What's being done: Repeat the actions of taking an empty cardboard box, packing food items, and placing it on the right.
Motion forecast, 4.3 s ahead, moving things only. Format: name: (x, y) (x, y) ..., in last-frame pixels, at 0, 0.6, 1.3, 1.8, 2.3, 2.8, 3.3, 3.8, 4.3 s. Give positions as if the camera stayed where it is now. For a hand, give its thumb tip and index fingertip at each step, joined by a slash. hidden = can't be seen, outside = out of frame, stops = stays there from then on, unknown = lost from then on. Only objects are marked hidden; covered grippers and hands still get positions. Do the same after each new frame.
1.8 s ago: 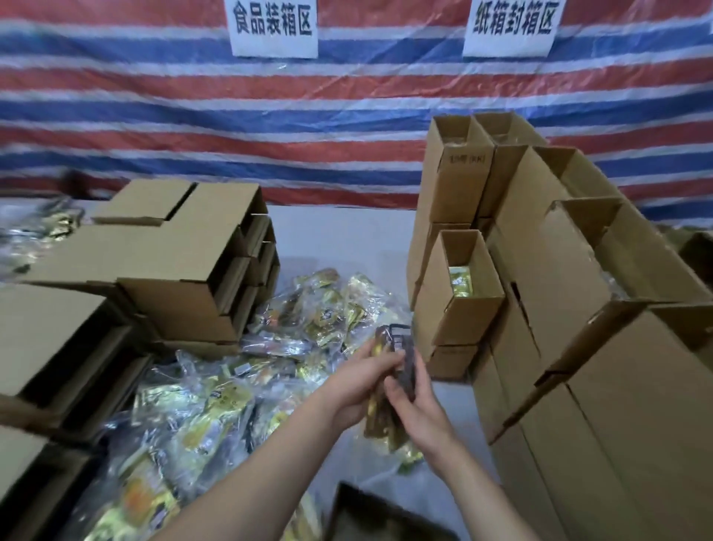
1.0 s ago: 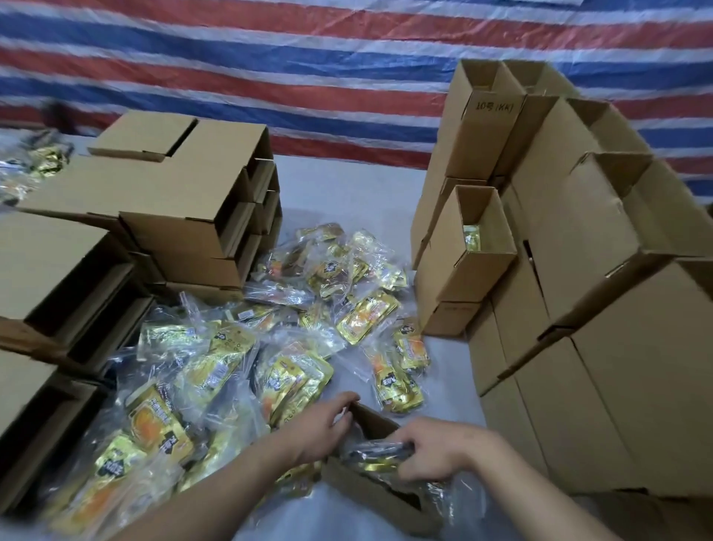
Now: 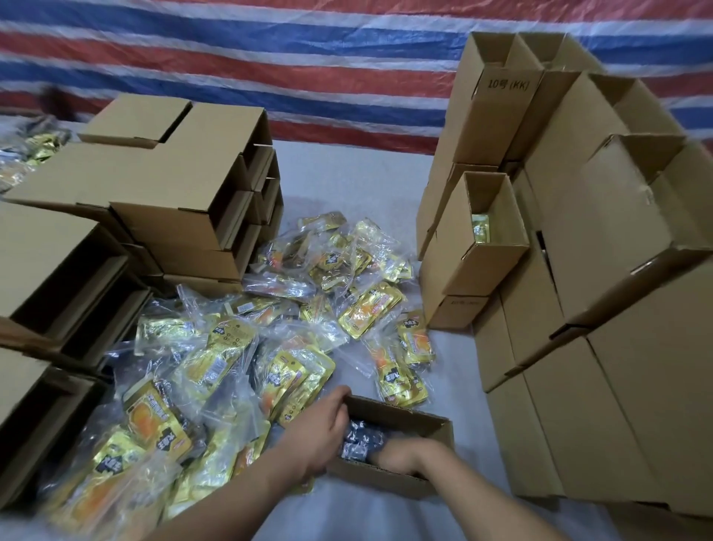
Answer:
clear bag of gold snack packets: (396, 374) (396, 374) (402, 371) (432, 308) (430, 268) (405, 442) (365, 443) (362, 438) (385, 424)
left hand: (347, 403)/(355, 395) (352, 370)/(357, 360) (401, 382)/(418, 370) (446, 322)/(434, 293) (437, 254)/(431, 260) (359, 389)/(354, 357) (345, 395)/(356, 378) (346, 394)/(357, 377) (345, 387)/(356, 368)
right hand: (366, 456)/(366, 456) (401, 384)/(395, 397) (450, 376)/(440, 380) (452, 323)/(454, 312) (411, 309)/(417, 253) (441, 450)/(410, 425) (384, 462)/(368, 428) (368, 442)/(376, 461) (337, 430)/(332, 439)

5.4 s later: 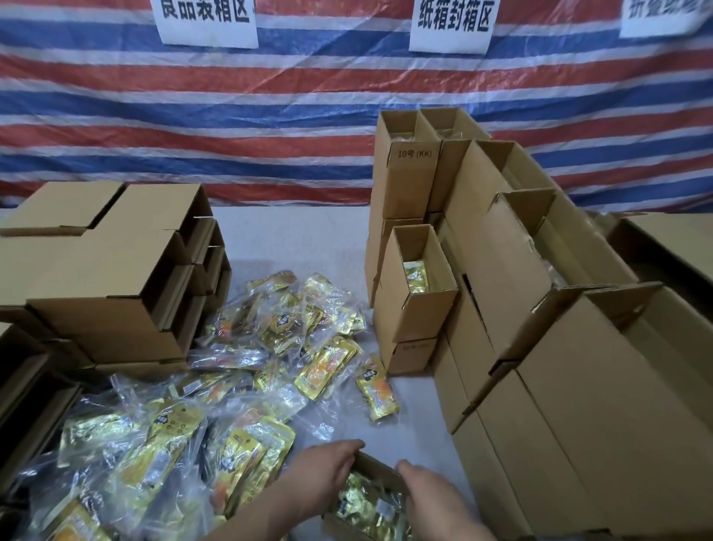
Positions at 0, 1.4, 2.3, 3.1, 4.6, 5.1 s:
small open cardboard box: (370, 502) (442, 417) (429, 396) stops
small open cardboard box: (16, 363) (16, 363) (16, 363) outside (361, 505) (361, 505)
clear bag of gold snack packets: (368, 508) (427, 390) stops
clear bag of gold snack packets: (377, 390) (377, 390) hidden hidden (366, 389) (364, 383)
left hand: (354, 451)/(365, 431) (358, 420)/(372, 395) (210, 351)/(217, 337) outside (351, 412)/(369, 397) (360, 442)/(361, 452)
right hand: (404, 488)/(392, 477) (421, 434)/(419, 441) (259, 332)/(264, 317) outside (379, 408)/(379, 411) (379, 394)/(380, 404)

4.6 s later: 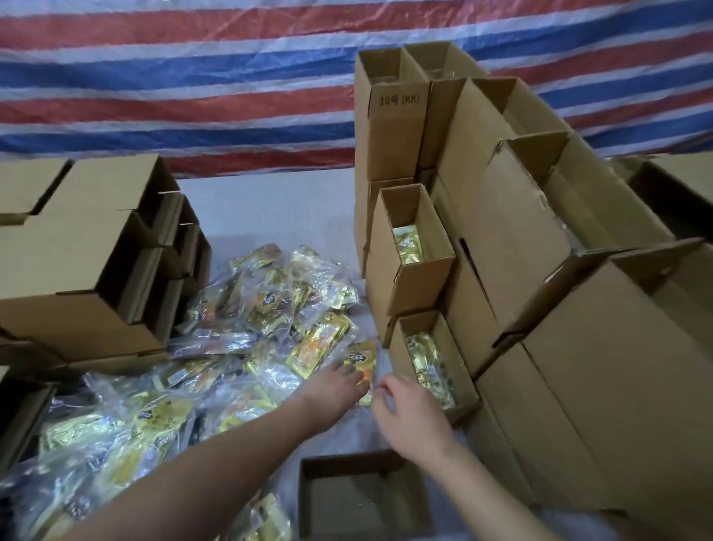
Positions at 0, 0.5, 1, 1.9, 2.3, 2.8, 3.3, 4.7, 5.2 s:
small open cardboard box: (363, 496) (363, 496) (363, 496) (363, 496) (369, 489) (350, 495) (352, 499) (348, 450) (348, 450)
clear bag of gold snack packets: (361, 368) (359, 360) (358, 365) (378, 373) (336, 494) (351, 497) (322, 503) (343, 458) (343, 458)
clear bag of gold snack packets: (319, 342) (319, 342) (319, 342) (319, 342) (319, 342) (319, 342) (319, 342) (319, 342) (328, 331)
left hand: (346, 392)/(364, 375) (358, 419)/(360, 426) (342, 369)/(359, 356) (316, 401)/(305, 374) (306, 442)/(313, 462) (303, 435)/(308, 452) (310, 441)/(303, 467) (291, 400)/(296, 415) (340, 356)/(312, 332)
right hand: (375, 391)/(375, 392) (374, 376)/(375, 386) (409, 334)/(394, 345) (352, 373)/(349, 327) (329, 515)/(310, 480) (317, 484)/(327, 494) (327, 528)/(311, 506) (342, 413)/(342, 432) (356, 352)/(344, 352)

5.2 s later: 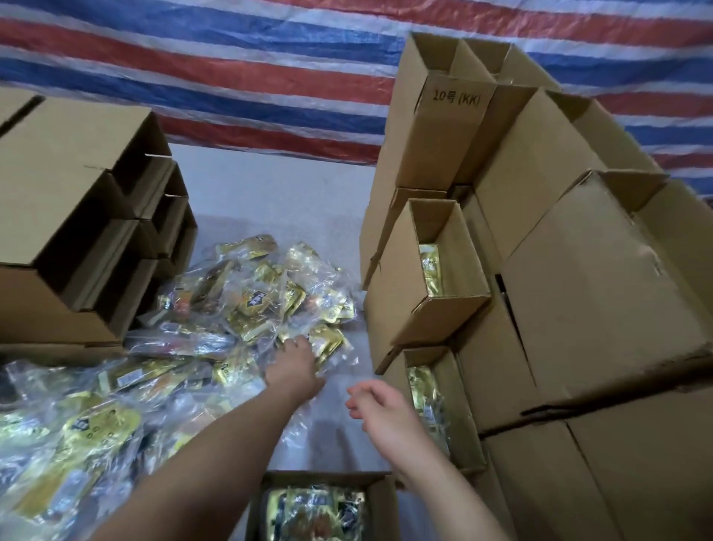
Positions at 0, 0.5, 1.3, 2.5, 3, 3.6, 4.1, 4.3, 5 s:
small open cardboard box: (325, 509) (325, 509) (325, 509) (324, 536) (327, 538) (320, 536) (323, 530) (325, 534) (308, 511)
clear bag of gold snack packets: (317, 346) (329, 329) (395, 306) (295, 527) (307, 522) (297, 514) (288, 513) (316, 526) (312, 505)
left hand: (327, 377)/(299, 344) (340, 365)/(314, 330) (373, 357)/(363, 301) (280, 485)/(272, 498) (284, 480)/(279, 489) (278, 477)/(277, 482) (276, 471)/(277, 478) (275, 473)/(282, 475) (287, 496)/(282, 517)
right hand: (354, 388)/(340, 387) (348, 364)/(352, 368) (336, 333)/(321, 304) outside/(284, 510) outside (308, 503)/(309, 521) (283, 515)/(280, 523) (336, 467)/(324, 437) (350, 484)/(343, 476)

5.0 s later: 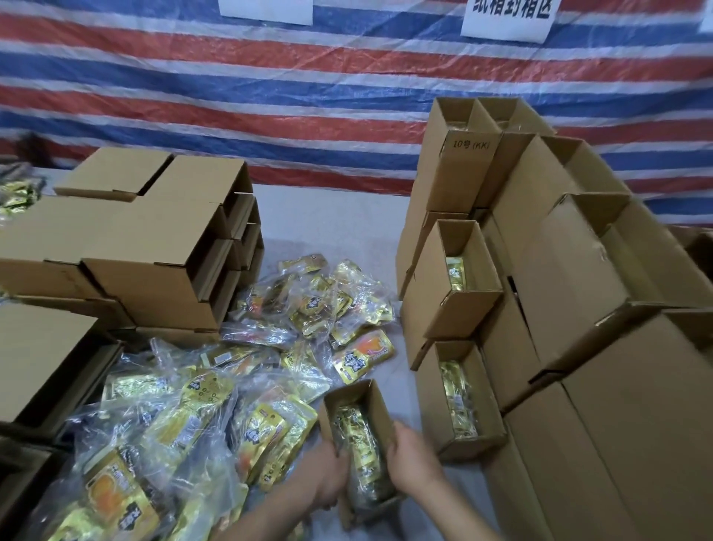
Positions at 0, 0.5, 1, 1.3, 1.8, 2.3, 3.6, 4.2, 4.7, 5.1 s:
small open cardboard box: (361, 451) (452, 385) (483, 358) (473, 362) (480, 366) (477, 368) (488, 366) stops
small open cardboard box: (154, 245) (154, 245) (154, 245) (154, 245) (154, 245) (154, 245) (201, 264) (336, 444) (357, 469) (353, 449)
clear bag of gold snack packets: (363, 452) (453, 385) (492, 358) (482, 357) (487, 352) (486, 348) hidden hidden (492, 365) (492, 365)
clear bag of gold snack packets: (258, 437) (258, 437) (258, 437) (258, 437) (258, 437) (258, 437) (258, 437) (258, 437) (258, 437) (265, 413)
left hand: (344, 442)/(340, 462) (429, 368)/(441, 385) (479, 349)/(487, 364) (477, 362)/(481, 369) (477, 343)/(467, 360) (445, 322)/(431, 331) (168, 242)/(174, 242) (324, 392)/(322, 400) (342, 425)/(341, 432) (287, 415)/(271, 416)
right hand: (392, 439)/(386, 436) (492, 380)/(490, 364) (526, 364)/(542, 346) (507, 376)/(515, 362) (500, 377)/(497, 379) (486, 356)/(485, 357) (229, 238)/(235, 193) (376, 404)/(384, 405) (390, 442)/(395, 441) (380, 408)/(389, 412)

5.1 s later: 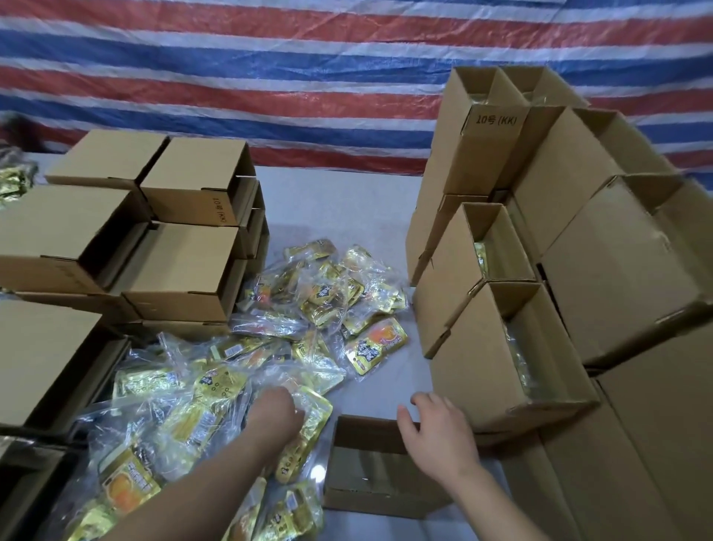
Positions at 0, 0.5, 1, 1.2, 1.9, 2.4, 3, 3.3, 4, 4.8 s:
clear bag of gold snack packets: (281, 407) (287, 409) (282, 350) (338, 326) (394, 420) (355, 463) (360, 459) (361, 460) (371, 465) (371, 465)
clear bag of gold snack packets: (204, 407) (204, 407) (204, 407) (204, 407) (204, 407) (204, 407) (204, 407) (204, 407) (216, 393) (243, 354)
left hand: (303, 408)/(286, 409) (310, 424)/(284, 395) (323, 341)/(294, 330) (361, 313)/(338, 275) (352, 419)/(342, 393) (341, 423)/(342, 424) (342, 424)/(341, 417) (343, 422)/(341, 418) (246, 388)/(207, 366) (270, 355)/(236, 333)
right hand: (400, 403)/(408, 405) (398, 399)/(402, 413) (340, 357)/(353, 322) (324, 339)/(346, 263) (394, 441)/(385, 433) (362, 489)/(354, 461) (350, 471)/(358, 486) (366, 449)/(368, 474) (378, 420)/(375, 438) (355, 387)/(351, 397)

